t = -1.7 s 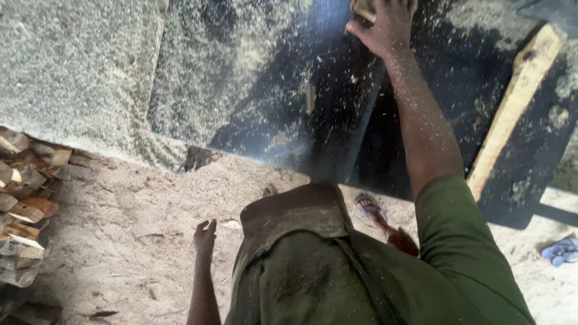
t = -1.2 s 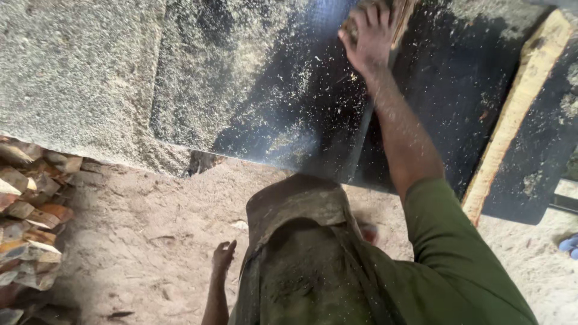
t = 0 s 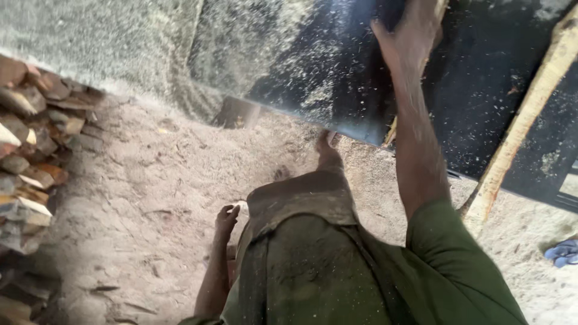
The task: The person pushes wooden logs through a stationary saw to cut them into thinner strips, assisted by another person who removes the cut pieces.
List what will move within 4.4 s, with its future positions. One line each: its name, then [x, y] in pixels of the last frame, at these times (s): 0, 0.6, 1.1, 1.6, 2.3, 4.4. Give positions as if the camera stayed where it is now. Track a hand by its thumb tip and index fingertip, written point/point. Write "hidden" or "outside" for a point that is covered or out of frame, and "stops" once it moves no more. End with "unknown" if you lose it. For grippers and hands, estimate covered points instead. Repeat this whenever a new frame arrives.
thin wood offcut: [420, 59] [142, 129] hidden hidden hidden hidden
narrow bark-covered wood piece: hidden hidden hidden [429, 8] [421, 102] hidden
left hand: [243, 198]/[235, 198] [244, 196]/[237, 196] [251, 201]/[244, 206] [257, 186]/[249, 188] [371, 146]/[373, 148] unknown
right hand: [377, 34]/[437, 0] [227, 165]/[211, 126] unknown

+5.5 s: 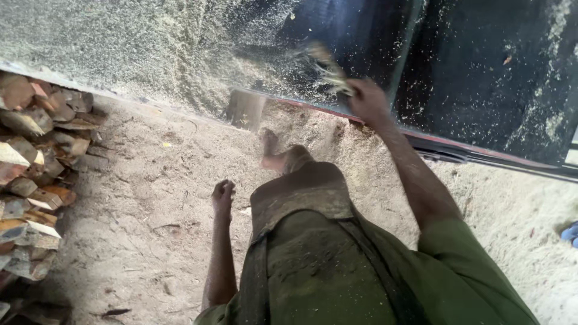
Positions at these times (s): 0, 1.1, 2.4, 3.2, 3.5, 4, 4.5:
thick bark-covered log: hidden hidden outside outside outside outside [388, 52]
left hand: [235, 175]/[230, 171] [173, 188]/[160, 191] outside outside outside outside [395, 138]/[382, 93]
right hand: [344, 95]/[341, 79] [420, 96]/[442, 80] outside outside outside outside [420, 110]/[409, 111]

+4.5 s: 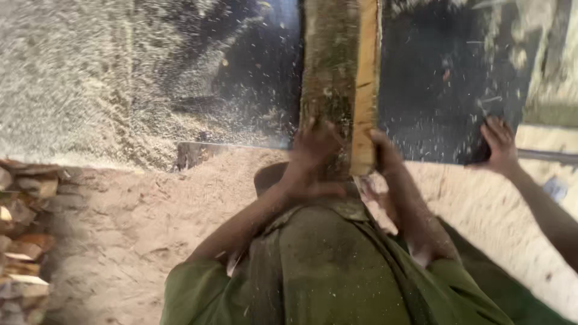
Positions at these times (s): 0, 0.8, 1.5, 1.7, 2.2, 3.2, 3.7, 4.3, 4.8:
thick bark-covered log: [329, 81] hidden hidden hidden hidden outside outside outside [333, 66]
bark slab with yellow cut face: [365, 88] [381, 84] [357, 125] [296, 134] [275, 132] hidden hidden hidden hidden
left hand: [343, 173]/[326, 128] [337, 30]/outside [301, 139]/[293, 122] [226, 249]/[193, 237] [303, 75]/[271, 46] outside outside outside [329, 96]/[296, 67]
right hand: [370, 130]/[364, 125] [371, 166]/[392, 128] [358, 164]/[369, 148] [299, 155]/[308, 138] [287, 182]/[291, 168] [329, 114]/[332, 95] outside outside [332, 105]/[350, 84]

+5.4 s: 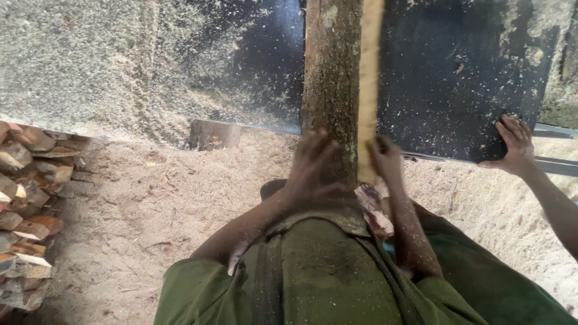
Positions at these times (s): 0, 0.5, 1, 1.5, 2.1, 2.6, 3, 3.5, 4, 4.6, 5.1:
thick bark-covered log: [331, 86] [329, 64] outside hidden hidden hidden outside outside outside hidden hidden
pale curved wood strip: [369, 86] [383, 72] [383, 71] [480, 101] [481, 108] [481, 108] [481, 108] [481, 108] [481, 108] hidden hidden
wide bark-covered slab: hidden hidden hidden hidden hidden hidden outside outside [398, 45] [505, 105] [507, 94]
left hand: [346, 192]/[333, 142] [353, 210]/[338, 151] outside [247, 154]/[223, 130] [249, 201]/[239, 201] [280, 116]/[271, 104] outside [409, 10]/outside [384, 126]/[359, 90] [417, 132]/[416, 101] [265, 149]/[248, 131]
right hand: [370, 144]/[372, 139] [349, 152]/[357, 132] [361, 84]/[379, 57] [453, 104]/[483, 82] [350, 104]/[370, 84] [355, 53]/[399, 16] outside [396, 6]/outside [376, 133]/[409, 108] [459, 187]/[501, 167] [349, 117]/[366, 95]

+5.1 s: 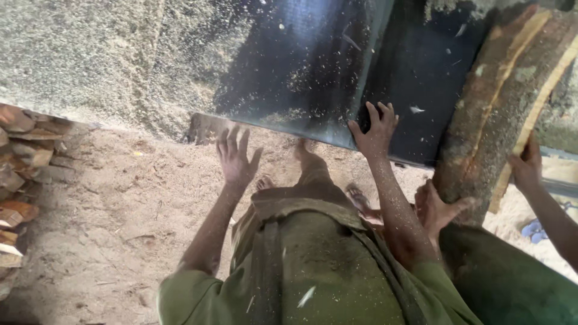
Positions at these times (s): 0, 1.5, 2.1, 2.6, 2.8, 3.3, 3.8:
tapered rough bark slab: hidden [367, 26] [338, 116] [465, 128] [484, 112] stops
left hand: [263, 148]/[248, 128] [357, 47]/[352, 20] [333, 169]/[313, 151] [407, 186]/[411, 141] [354, 190]/[356, 164] outside [279, 142]/[272, 120]
right hand: [349, 122]/[368, 101] [364, 33]/[383, 11] [350, 144]/[346, 149] [475, 132]/[517, 131] [399, 142]/[424, 123] [376, 104]/[393, 98] [378, 105]/[394, 98]

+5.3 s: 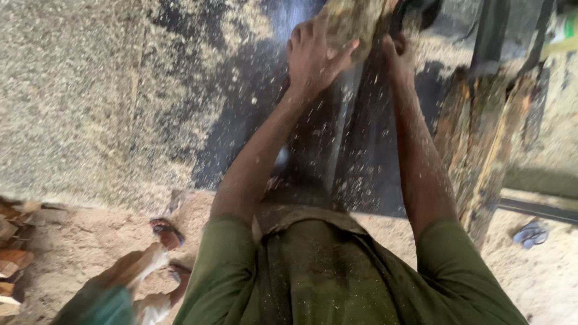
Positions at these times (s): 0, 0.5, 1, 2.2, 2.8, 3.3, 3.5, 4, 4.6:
curved mossy log: [354, 25] [357, 24] [348, 65] [316, 162] hidden hidden hidden hidden hidden
white-faced wood slab: hidden hidden hidden [380, 154] [384, 134] [481, 150] [481, 161] stops
left hand: [363, 41]/outside [367, 30]/[324, 4] [349, 92]/[311, 60] [288, 245]/[287, 206] [271, 159]/[265, 142] [230, 252]/[217, 246] [219, 248]/[208, 247] [234, 237]/[225, 233] [264, 163]/[257, 152]
right hand: [379, 27]/[403, 18] outside [362, 32]/[394, 44] [303, 200]/[337, 167] [363, 142]/[390, 112] [449, 138]/[489, 123] [414, 133]/[446, 114] [320, 159]/[339, 139] [323, 157]/[337, 140]

